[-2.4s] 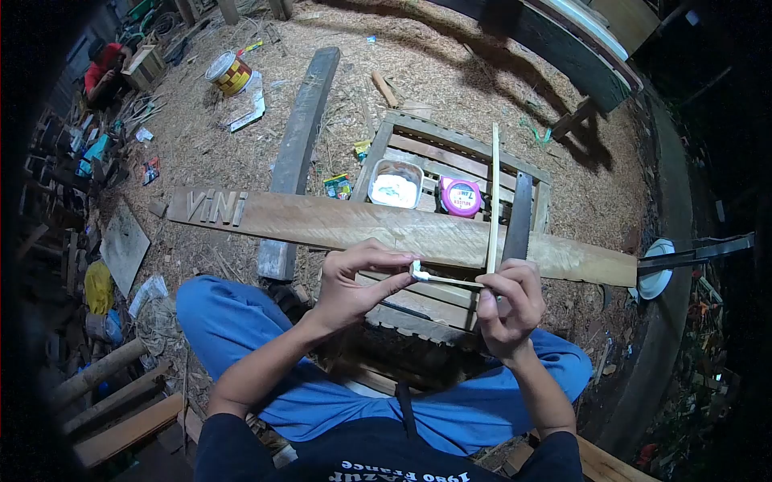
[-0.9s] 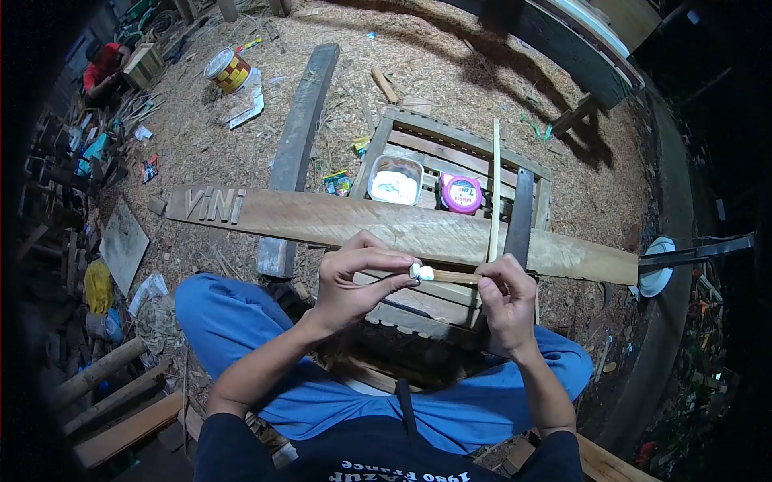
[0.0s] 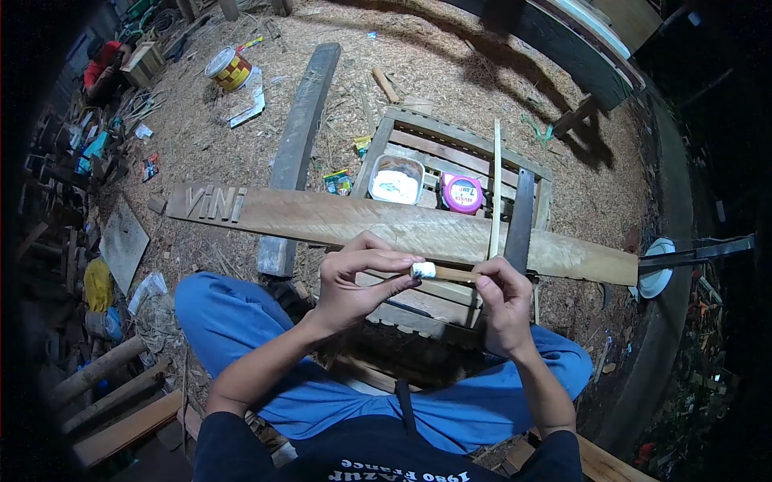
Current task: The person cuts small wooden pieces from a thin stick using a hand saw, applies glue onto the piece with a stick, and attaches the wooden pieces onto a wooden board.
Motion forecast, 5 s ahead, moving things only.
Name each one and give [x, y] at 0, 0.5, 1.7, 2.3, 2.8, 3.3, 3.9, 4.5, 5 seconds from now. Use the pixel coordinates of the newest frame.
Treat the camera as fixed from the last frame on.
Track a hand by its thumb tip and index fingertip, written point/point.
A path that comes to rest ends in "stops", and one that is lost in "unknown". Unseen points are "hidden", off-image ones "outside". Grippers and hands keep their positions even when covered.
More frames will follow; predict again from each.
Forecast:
flat wooden glue stick: [450, 274] [455, 272] [457, 279] [456, 277] [455, 259] [434, 213] [423, 202] stops
small wooden piece: [416, 271] [416, 269] [414, 271] [414, 272] [409, 260] [361, 216] [356, 221] [373, 229] [417, 257]
left hand: [411, 283]/[414, 264] [411, 283]/[414, 262] [410, 285]/[408, 268] [409, 285]/[406, 269] [405, 273]/[403, 254] [358, 230]/[353, 209] [353, 233]/[350, 214] [368, 241]/[368, 220] [409, 267]/[412, 249]
right hand: [476, 278]/[473, 278] [478, 274]/[477, 276] [481, 280]/[482, 280] [482, 278]/[482, 279] [481, 265]/[479, 262] [451, 230]/[452, 218] [436, 217]/[437, 191] [426, 242]/[425, 213] [437, 275]/[435, 250]

